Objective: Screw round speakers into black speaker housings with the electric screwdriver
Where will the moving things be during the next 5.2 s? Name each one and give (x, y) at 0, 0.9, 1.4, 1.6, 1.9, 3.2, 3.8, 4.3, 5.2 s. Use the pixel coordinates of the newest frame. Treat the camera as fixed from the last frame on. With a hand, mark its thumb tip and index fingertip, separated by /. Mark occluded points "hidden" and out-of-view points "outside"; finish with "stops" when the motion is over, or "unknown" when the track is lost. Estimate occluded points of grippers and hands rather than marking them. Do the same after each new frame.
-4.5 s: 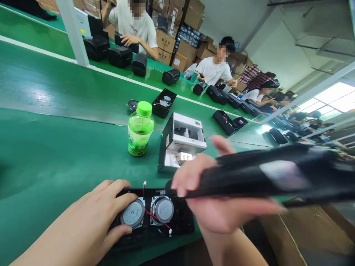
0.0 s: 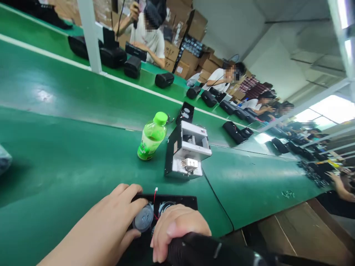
black electric screwdriver: (227, 253) (319, 180) (257, 142) (254, 165) (203, 167) (178, 177) (179, 173) (177, 171) (168, 154)
black housing with two round speakers: (155, 216) (157, 218) (159, 219) (160, 222) (162, 226) stops
right hand: outside/(159, 255) (330, 213)/(252, 155) (274, 153)/(227, 134) (294, 166)/(239, 143) (217, 171)/(182, 165) (194, 199)/(152, 159) (212, 182)/(161, 158) (207, 174)/(157, 157) (171, 152)/(152, 149)

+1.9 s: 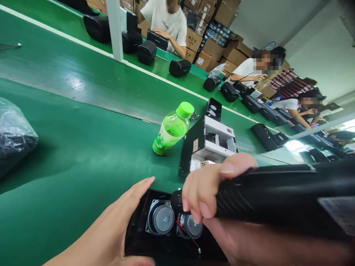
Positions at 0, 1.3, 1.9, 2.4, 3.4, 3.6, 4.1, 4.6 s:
black electric screwdriver: (277, 196) (220, 199) (222, 193) (220, 190) (206, 161) (214, 165) hidden outside
black housing with two round speakers: (172, 229) (173, 230) (171, 227) (174, 229) (173, 227) (172, 226) (173, 227) (173, 220)
left hand: (143, 256)/(145, 185) (154, 265)/(151, 183) (153, 264)/(149, 184) outside/(151, 185) (155, 258)/(152, 183) outside/(154, 184) (147, 209)/(151, 212) (139, 197)/(145, 205)

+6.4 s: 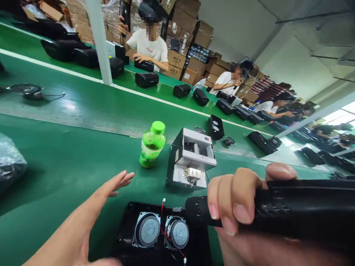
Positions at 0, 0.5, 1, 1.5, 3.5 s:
black electric screwdriver: (288, 211) (166, 207) (159, 203) (156, 199) (293, 191)
black housing with two round speakers: (162, 236) (148, 239) (143, 240) (145, 240) hidden
left hand: (139, 225)/(129, 172) outside/(131, 198) outside/(132, 198) outside/(132, 199) unknown
right hand: (347, 204)/(279, 172) (176, 212)/(147, 200) (162, 190)/(147, 196) (184, 218)/(131, 195) outside/(243, 166)

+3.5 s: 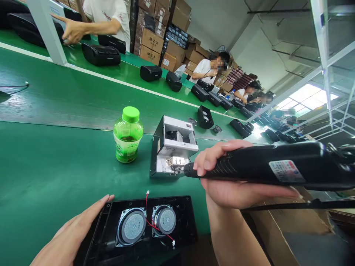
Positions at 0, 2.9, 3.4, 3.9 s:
black electric screwdriver: (269, 165) (251, 145) (234, 139) outside
right hand: (329, 194)/(223, 147) (294, 164)/(212, 139) (288, 147)/(209, 132) outside

